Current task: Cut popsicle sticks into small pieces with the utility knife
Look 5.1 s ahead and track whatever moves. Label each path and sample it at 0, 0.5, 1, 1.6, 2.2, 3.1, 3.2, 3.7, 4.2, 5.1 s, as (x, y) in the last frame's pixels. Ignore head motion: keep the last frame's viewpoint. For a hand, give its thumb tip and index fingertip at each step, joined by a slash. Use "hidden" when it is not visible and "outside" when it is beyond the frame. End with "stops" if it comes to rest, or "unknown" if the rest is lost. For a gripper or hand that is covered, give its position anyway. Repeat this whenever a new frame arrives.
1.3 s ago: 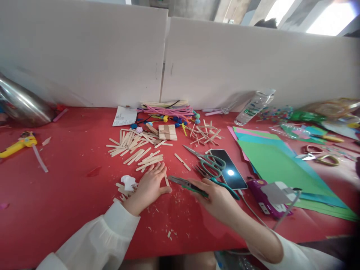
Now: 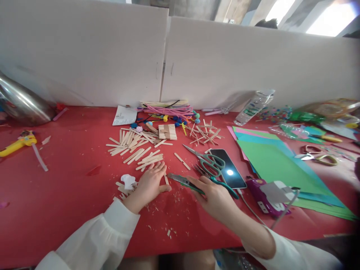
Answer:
green and black utility knife: (187, 183) (183, 180) (187, 181) (184, 182) (194, 173) (179, 153) (184, 155) (186, 154) (186, 156) (182, 159)
wooden popsicle stick: (166, 179) (166, 180) (166, 179) (167, 179) (166, 178) (167, 164) (169, 165) (171, 168) (171, 165) (171, 168)
left hand: (172, 185)/(169, 168) (169, 186)/(170, 168) (170, 186)/(168, 167) (170, 187)/(168, 167) (169, 184)/(167, 164) (160, 163)/(160, 165) (159, 163)/(160, 165) (164, 166)/(165, 171) (164, 166)/(164, 168) (165, 170)/(167, 172)
right hand: (196, 189)/(187, 177) (194, 188)/(183, 180) (194, 187)/(184, 181) (197, 194)/(183, 178) (199, 180)/(191, 171) (174, 160)/(177, 164) (174, 162)/(178, 163) (177, 162)/(181, 161) (177, 161)/(182, 163) (176, 164)/(182, 165)

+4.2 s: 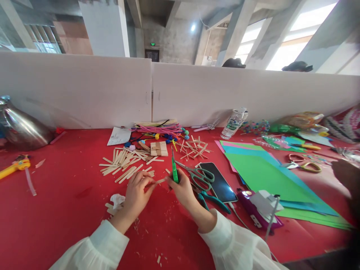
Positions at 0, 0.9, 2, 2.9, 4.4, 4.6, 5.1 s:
green and black utility knife: (175, 171) (171, 174) (177, 168) (165, 177) stops
wooden popsicle stick: (161, 181) (161, 184) (164, 185) (142, 170) stops
left hand: (154, 182)/(154, 184) (155, 186)/(157, 189) (159, 192)/(160, 193) (147, 176)/(146, 175) stops

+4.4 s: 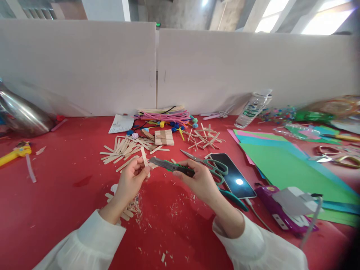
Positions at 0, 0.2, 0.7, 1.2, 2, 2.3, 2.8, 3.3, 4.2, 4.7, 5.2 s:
green and black utility knife: (172, 167) (172, 168) (171, 169) (170, 174) (171, 170) (168, 174) (170, 171) (185, 159) (179, 166) (181, 165) (179, 168)
wooden popsicle stick: (145, 160) (146, 160) (146, 159) (148, 162) (146, 159) (147, 161) (145, 160) (168, 184) (168, 195) (168, 193) (171, 198)
left hand: (151, 167)/(149, 165) (152, 167)/(149, 165) (150, 167)/(150, 166) (150, 171)/(150, 171) (152, 167)/(150, 168) (150, 171)/(150, 170) (150, 168)/(149, 168) (170, 194)/(164, 193) (166, 189)/(169, 192) (164, 186)/(167, 190) (167, 190)/(169, 195)
right hand: (175, 172)/(176, 170) (176, 172)/(178, 168) (176, 173)/(177, 168) (175, 178)/(175, 175) (174, 175)/(176, 172) (174, 178)/(174, 175) (170, 172)/(174, 176) (170, 169)/(175, 176) (170, 176)/(177, 184) (172, 176)/(178, 182) (172, 180)/(177, 184)

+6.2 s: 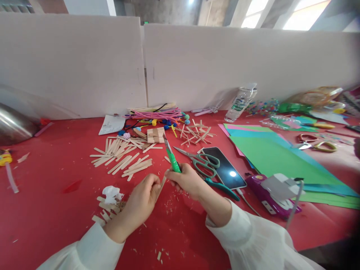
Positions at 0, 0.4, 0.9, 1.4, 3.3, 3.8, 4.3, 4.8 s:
green and black utility knife: (173, 160) (173, 160) (169, 168) (167, 157) (162, 189) (167, 191) (180, 189) (173, 190)
left hand: (157, 184)/(158, 189) (149, 175)/(148, 184) (156, 193)/(159, 177) (162, 200)/(158, 177) unknown
right hand: (166, 175)/(170, 180) (162, 175)/(168, 180) (161, 176)/(169, 181) (168, 164)/(169, 161) (171, 189)/(173, 193) (176, 195)/(175, 197) (182, 189)/(178, 189) (180, 195)/(177, 194)

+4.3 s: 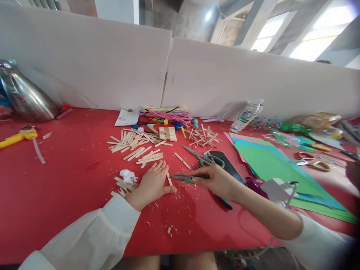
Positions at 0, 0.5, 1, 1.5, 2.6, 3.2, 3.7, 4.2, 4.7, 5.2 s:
green and black utility knife: (190, 178) (185, 177) (186, 175) (188, 177) (184, 176) (179, 174) (187, 179) (182, 177) (192, 178) (186, 177)
right hand: (193, 177)/(188, 179) (192, 181)/(187, 181) (189, 173)/(193, 183) (194, 178)/(191, 179) (190, 177)/(192, 180) (186, 176)/(189, 180) (190, 176)/(198, 186) (192, 180)/(192, 185) (197, 179)/(194, 183) (192, 178)/(185, 173)

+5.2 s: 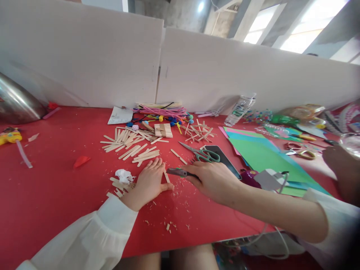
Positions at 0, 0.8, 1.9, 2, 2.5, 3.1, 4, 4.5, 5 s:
green and black utility knife: (183, 173) (180, 174) (173, 173) (172, 173) (181, 168) (171, 172) (185, 141) (178, 149) (181, 149)
wooden popsicle stick: (166, 177) (167, 177) (167, 178) (168, 178) (168, 178) (168, 178) (166, 175) (169, 173) (167, 161)
left hand: (173, 184)/(164, 164) (173, 183)/(165, 165) (173, 183)/(167, 165) (173, 184)/(169, 165) (171, 186)/(166, 166) (172, 185)/(167, 166) (166, 173)/(162, 158) (159, 172)/(160, 174) (158, 161)/(159, 160)
right hand: (189, 174)/(182, 170) (187, 177)/(181, 172) (188, 179)/(184, 180) (185, 178)/(183, 180) (184, 170)/(183, 173) (185, 179)/(182, 182) (191, 146)/(190, 137) (174, 157)/(180, 159) (172, 154)/(177, 154)

